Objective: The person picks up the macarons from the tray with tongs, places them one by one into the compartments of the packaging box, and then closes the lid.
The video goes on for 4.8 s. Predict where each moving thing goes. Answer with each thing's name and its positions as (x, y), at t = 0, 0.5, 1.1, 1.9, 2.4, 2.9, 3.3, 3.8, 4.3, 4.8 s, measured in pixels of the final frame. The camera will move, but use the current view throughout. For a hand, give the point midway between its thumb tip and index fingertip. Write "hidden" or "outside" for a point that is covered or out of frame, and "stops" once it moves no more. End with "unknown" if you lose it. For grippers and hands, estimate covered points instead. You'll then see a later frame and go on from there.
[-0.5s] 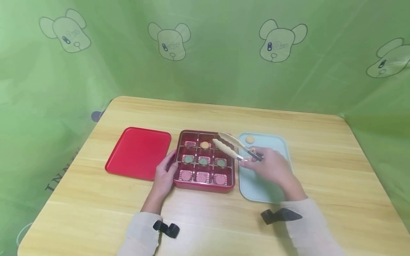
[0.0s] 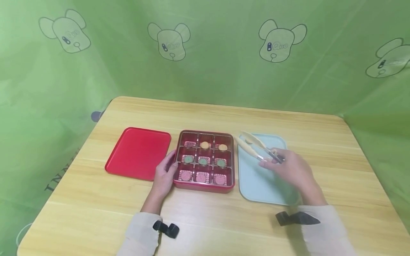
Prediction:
cream-tipped metal tongs: (263, 153) (272, 155) (270, 155) (268, 154) (261, 150) (245, 146) (231, 148) (216, 150) stops
yellow macaron: (249, 140) (249, 140) (249, 140) (246, 138) (239, 133) (221, 130) (207, 133) (191, 137) (189, 144) (189, 144)
right hand: (273, 161) (282, 161) (281, 159) (278, 159) (270, 156) (255, 156) (243, 156) (229, 158) stops

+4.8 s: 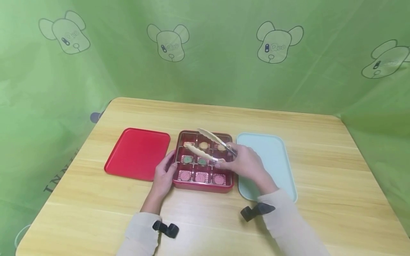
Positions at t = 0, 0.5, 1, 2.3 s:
cream-tipped metal tongs: (217, 151) (226, 152) (272, 154) hidden
right hand: (230, 160) (236, 159) (282, 158) unknown

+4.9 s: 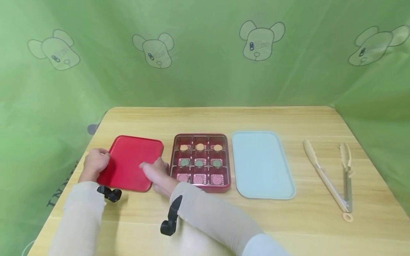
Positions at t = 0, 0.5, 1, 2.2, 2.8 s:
red square box lid: (132, 163) (128, 151) (148, 132) (197, 142) (200, 157)
left hand: (121, 154) (112, 145) (130, 130) (176, 142) (187, 160)
right hand: (159, 161) (164, 146) (187, 125) (239, 142) (236, 159)

